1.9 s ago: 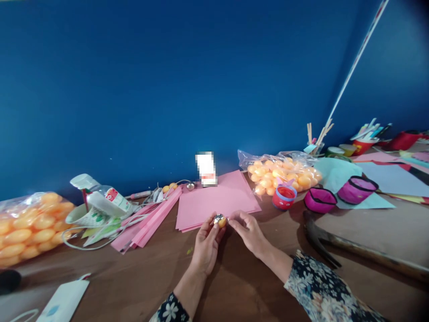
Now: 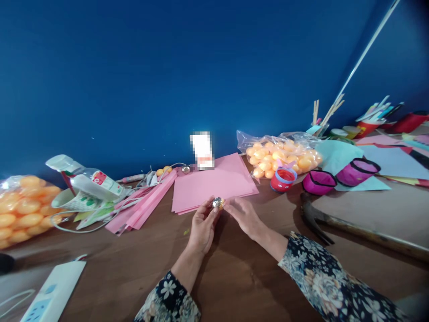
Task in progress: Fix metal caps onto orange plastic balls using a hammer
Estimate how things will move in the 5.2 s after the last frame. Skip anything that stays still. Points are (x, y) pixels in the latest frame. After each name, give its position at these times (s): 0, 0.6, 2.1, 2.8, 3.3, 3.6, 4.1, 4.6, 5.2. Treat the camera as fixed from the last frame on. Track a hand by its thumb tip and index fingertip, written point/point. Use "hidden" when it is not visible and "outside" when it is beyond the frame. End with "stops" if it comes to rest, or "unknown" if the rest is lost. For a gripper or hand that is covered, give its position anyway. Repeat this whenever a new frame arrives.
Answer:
right hand: (225, 205)/(224, 208) (226, 204)/(225, 208) (225, 205)/(222, 208) (225, 206)/(224, 210) (225, 206)/(225, 208) (225, 206)/(223, 209) (225, 205)/(223, 207) (224, 203)/(225, 200) (221, 211)/(221, 200)

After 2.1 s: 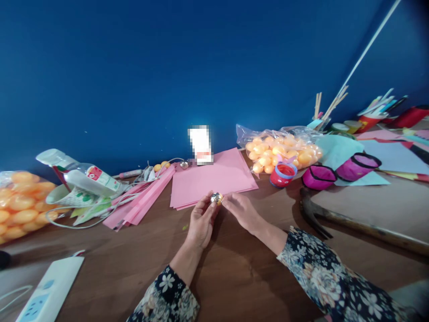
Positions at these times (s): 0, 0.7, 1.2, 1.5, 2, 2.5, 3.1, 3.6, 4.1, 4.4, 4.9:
right hand: (223, 200)/(221, 203) (223, 201)/(223, 206) (223, 201)/(223, 204) (224, 201)/(222, 204) (223, 201)/(222, 203) (223, 198)/(224, 196) (220, 207)/(220, 195) (221, 209)/(218, 199) (220, 210)/(217, 197) (220, 209)/(218, 196) (221, 205)/(218, 194)

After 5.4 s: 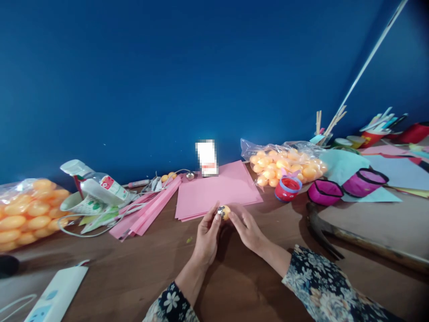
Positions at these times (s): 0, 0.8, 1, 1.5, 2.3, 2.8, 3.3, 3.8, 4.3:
left hand: (219, 217)/(217, 203) (223, 219)/(219, 204) (227, 220)/(220, 203) (228, 222)/(223, 205) (231, 224)/(227, 209) (225, 221)/(225, 207) (230, 223)/(225, 207) (231, 224)/(223, 206) (227, 222)/(222, 210)
right hand: (230, 213)/(225, 207) (231, 212)/(223, 211) (232, 210)/(223, 211) (233, 209)/(230, 220) (235, 209)/(232, 222) (239, 205)/(232, 220) (235, 208)/(231, 220) (236, 208)/(231, 219) (230, 214)/(225, 215)

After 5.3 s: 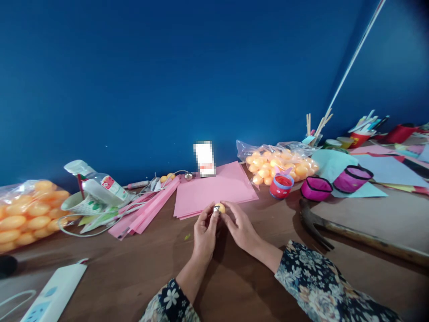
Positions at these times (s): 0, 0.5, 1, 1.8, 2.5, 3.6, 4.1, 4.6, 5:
small red cup with blue rim: (282, 186) (282, 186) (282, 186) (282, 186) (282, 186) hidden hidden (278, 181) (248, 182)

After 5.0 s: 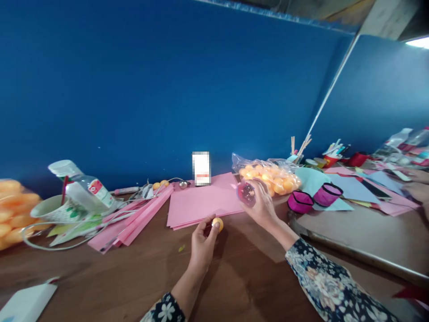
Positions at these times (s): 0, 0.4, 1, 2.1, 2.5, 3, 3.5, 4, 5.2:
orange ball with metal caps: (217, 224) (217, 224) (217, 224) (217, 224) (217, 224) (217, 224) (217, 223) (217, 224) (206, 222)
small red cup with blue rim: (247, 193) (237, 195) (219, 195) (221, 195) (223, 194) (237, 191) (272, 199) stops
bunch of small metal caps: (247, 191) (237, 194) hidden (214, 201) stops
left hand: (218, 223)/(215, 215) (218, 223)/(216, 216) (216, 223)/(216, 216) (217, 222)/(216, 216) (217, 223)/(216, 216) (217, 222)/(215, 215) (218, 223)/(215, 214) (218, 223)/(214, 214) (197, 218)/(205, 216)
right hand: (242, 199)/(246, 182) (232, 201)/(235, 182) (220, 201)/(216, 195) (220, 194)/(216, 193) (220, 199)/(217, 191) (230, 195)/(234, 182) (265, 196)/(274, 191) (266, 200)/(287, 187) (218, 200)/(217, 198)

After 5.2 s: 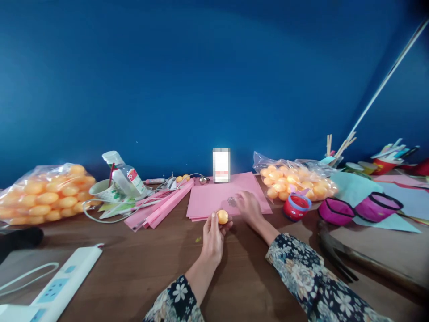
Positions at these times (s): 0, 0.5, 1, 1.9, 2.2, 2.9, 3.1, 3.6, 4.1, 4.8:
left hand: (214, 212)/(222, 211) (219, 213)/(220, 210) (216, 211)/(215, 205) (220, 212)/(220, 210) (220, 212)/(220, 209) (219, 212)/(215, 204) stops
right hand: (236, 198)/(234, 195) (233, 200)/(231, 203) (234, 202)/(231, 203) (236, 201)/(234, 201) (236, 201)/(234, 203) (238, 196)/(234, 195) stops

